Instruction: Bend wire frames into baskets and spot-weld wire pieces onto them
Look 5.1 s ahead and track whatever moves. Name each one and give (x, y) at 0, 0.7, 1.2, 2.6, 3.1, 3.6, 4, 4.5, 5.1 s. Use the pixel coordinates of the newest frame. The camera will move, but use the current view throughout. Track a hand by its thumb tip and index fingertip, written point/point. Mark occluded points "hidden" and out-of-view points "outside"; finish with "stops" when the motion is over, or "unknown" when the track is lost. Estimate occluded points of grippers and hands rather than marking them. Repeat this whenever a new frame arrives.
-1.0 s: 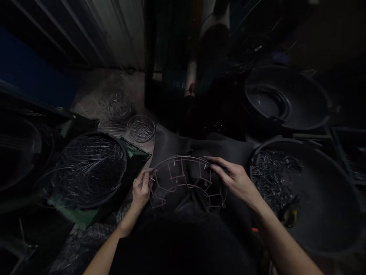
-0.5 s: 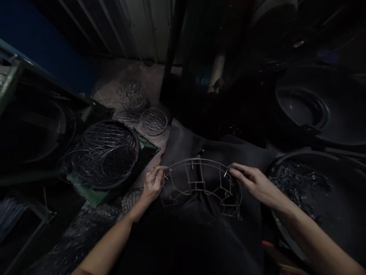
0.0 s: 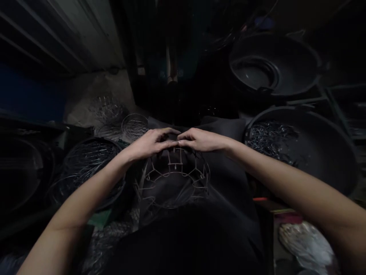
round wire basket frame: (174, 174) (169, 185) (161, 177) (191, 160) (191, 160) (191, 160) (190, 157) (193, 149) (192, 144)
round wire grate with parallel bars: hidden hidden hidden (77, 197) (185, 156) (192, 155) (191, 153) (192, 135) (192, 130)
left hand: (177, 142)/(180, 136) (156, 150)/(160, 152) (141, 144)/(141, 144) (93, 184)/(93, 185) (132, 141)/(132, 139) (172, 136)/(174, 134) (170, 141)/(172, 136) (164, 143)/(159, 128) (185, 140)/(187, 101)
right hand: (175, 143)/(179, 150) (192, 170)/(180, 148) (186, 155)/(178, 141) unknown

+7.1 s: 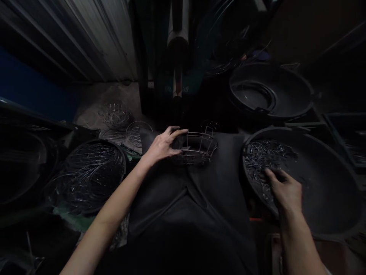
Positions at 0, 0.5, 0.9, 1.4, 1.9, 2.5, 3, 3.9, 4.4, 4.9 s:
round wire basket frame: (193, 151) (193, 151) (190, 145) (193, 136) (182, 125) (177, 119) (178, 112) (185, 128) (189, 137) (190, 138)
round wire grate with parallel bars: (194, 142) (194, 142) (190, 135) (193, 128) (183, 115) (179, 111) (179, 106) (186, 120) (189, 131) (191, 132)
small bent wire piece: hidden (205, 147) (206, 139) (189, 130) (180, 117) (179, 113) (180, 108) (186, 122) (201, 134) (202, 149)
left hand: (180, 150)/(187, 130) (181, 150)/(185, 124) (180, 144)/(186, 119) (179, 139)/(188, 115) (170, 128)/(175, 105) (168, 123)/(172, 101) (168, 121)/(172, 102) (175, 132)/(179, 113) (178, 141)/(186, 122) (179, 142)/(183, 122)

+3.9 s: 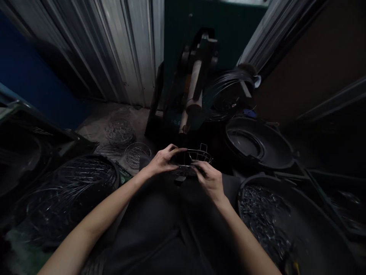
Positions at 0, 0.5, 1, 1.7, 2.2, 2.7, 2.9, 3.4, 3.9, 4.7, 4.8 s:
round wire basket frame: (190, 164) (192, 173) (193, 174) (191, 173) (189, 160) (187, 149) (187, 147) (186, 142) (186, 139) (190, 161) (193, 170)
round wire grate with parallel bars: (191, 157) (193, 166) (193, 168) (192, 166) (190, 154) (188, 143) (187, 141) (187, 136) (187, 135) (191, 153) (194, 162)
small bent wire piece: (191, 159) (203, 172) (202, 187) (197, 169) (190, 158) (188, 146) (187, 144) (187, 139) (187, 138) hidden hidden
left hand: (179, 165)/(186, 149) (180, 174)/(191, 158) (181, 175)/(188, 158) (180, 174)/(187, 158) (176, 165)/(182, 148) (174, 155)/(179, 138) (175, 153)/(179, 137) (176, 148)/(179, 133) (175, 147)/(179, 131) (180, 163)/(185, 145) (184, 171)/(192, 152)
right hand: (193, 166)/(190, 165) (203, 178)/(202, 180) (201, 188)/(202, 192) (196, 172)/(198, 176) (191, 164)/(190, 164) (189, 151)/(188, 151) (188, 148)/(187, 149) (187, 143)/(187, 145) (187, 142)/(187, 143) (248, 202)/(250, 202) (248, 219)/(250, 219)

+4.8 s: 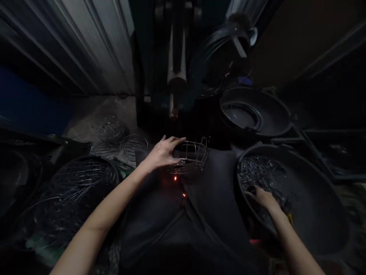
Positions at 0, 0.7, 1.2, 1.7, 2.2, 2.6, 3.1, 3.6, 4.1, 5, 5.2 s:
round wire basket frame: (188, 157) (185, 163) (188, 159) (182, 145) (174, 133) (174, 128) (175, 126) (183, 147) (184, 163) (187, 158) (187, 158)
round wire grate with parallel bars: (189, 148) (186, 155) (188, 152) (182, 139) (173, 127) (173, 122) (175, 121) (183, 140) (185, 157) (187, 151) (188, 152)
small bent wire piece: hidden (268, 188) (200, 158) (184, 138) (175, 127) (175, 121) (176, 123) hidden hidden hidden hidden
small bent wire piece: hidden hidden hidden hidden hidden hidden hidden hidden hidden (232, 173) (199, 158)
left hand: (179, 159)/(185, 139) (170, 167)/(165, 145) (176, 162)/(183, 145) (168, 151)/(174, 135) (163, 141)/(166, 123) (164, 135)/(167, 118) (164, 133)/(167, 118) (174, 151)/(178, 133) (171, 170)/(164, 145) (172, 162)/(178, 143) (176, 162)/(184, 145)
right hand: (247, 190)/(250, 190) (265, 188)/(267, 190) (201, 162)/(203, 165) (183, 141)/(184, 144) (174, 129)/(175, 131) (175, 123)/(176, 126) (174, 122)/(174, 125) (253, 179)/(257, 181) (253, 196)/(257, 198) (231, 174)/(232, 175) (197, 161)/(202, 165)

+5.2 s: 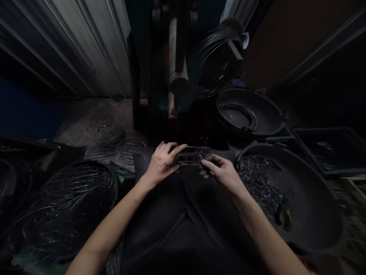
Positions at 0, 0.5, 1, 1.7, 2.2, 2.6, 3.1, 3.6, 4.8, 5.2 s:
round wire basket frame: (189, 159) (183, 150) (175, 137) (175, 129) (175, 128) (175, 127) (186, 160) (184, 161) (178, 137) (177, 131)
round wire grate with parallel bars: (189, 152) (183, 142) (174, 130) (174, 123) (174, 122) (175, 121) (186, 153) (184, 153) (177, 132) (176, 125)
small bent wire piece: (201, 158) (187, 142) (177, 129) (175, 122) (176, 122) (175, 122) hidden hidden hidden hidden
small bent wire piece: hidden hidden hidden hidden hidden hidden hidden (262, 191) (180, 132) (178, 126)
left hand: (177, 163)/(185, 146) (172, 157)/(176, 139) (165, 145)/(167, 127) (164, 138)/(166, 120) (164, 137)/(165, 119) (164, 134)/(165, 118) (180, 162)/(186, 145) (169, 167)/(164, 146) (167, 146)/(171, 129) (168, 139)/(169, 122)
right hand: (200, 161)/(204, 165) (187, 144)/(188, 147) (177, 131)/(178, 134) (175, 124)/(177, 128) (175, 122)/(177, 126) (176, 124)/(177, 125) (247, 191)/(248, 190) (261, 191)/(262, 192) (180, 135)/(181, 139) (178, 128)/(180, 132)

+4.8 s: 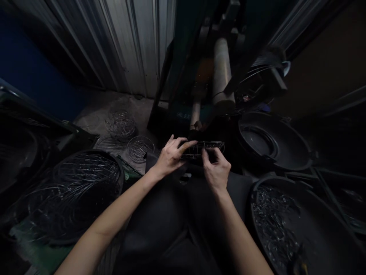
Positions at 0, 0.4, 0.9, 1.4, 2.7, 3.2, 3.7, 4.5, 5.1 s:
round wire basket frame: (201, 151) (201, 144) (199, 139) (200, 139) (204, 181) (201, 182) (210, 178) (202, 162) (200, 148)
round wire grate with parallel bars: (201, 145) (201, 138) (199, 134) (201, 133) (206, 173) (202, 174) (212, 170) (203, 155) (201, 142)
small bent wire piece: (204, 147) (203, 139) (202, 135) (201, 135) hidden hidden hidden hidden hidden
small bent wire piece: hidden hidden hidden hidden hidden hidden (222, 178) (205, 160) (200, 147)
left hand: (186, 157)/(195, 142) (188, 149)/(195, 134) (186, 146)/(193, 131) (187, 146)/(191, 128) (199, 185)/(210, 164) (183, 183)/(186, 161) (191, 178)/(204, 160) (182, 166)/(190, 147) (181, 154)/(187, 136)
right hand: (204, 150)/(203, 153) (203, 142)/(203, 146) (202, 137)/(200, 141) (203, 138)/(201, 138) (258, 220)/(261, 223) unknown

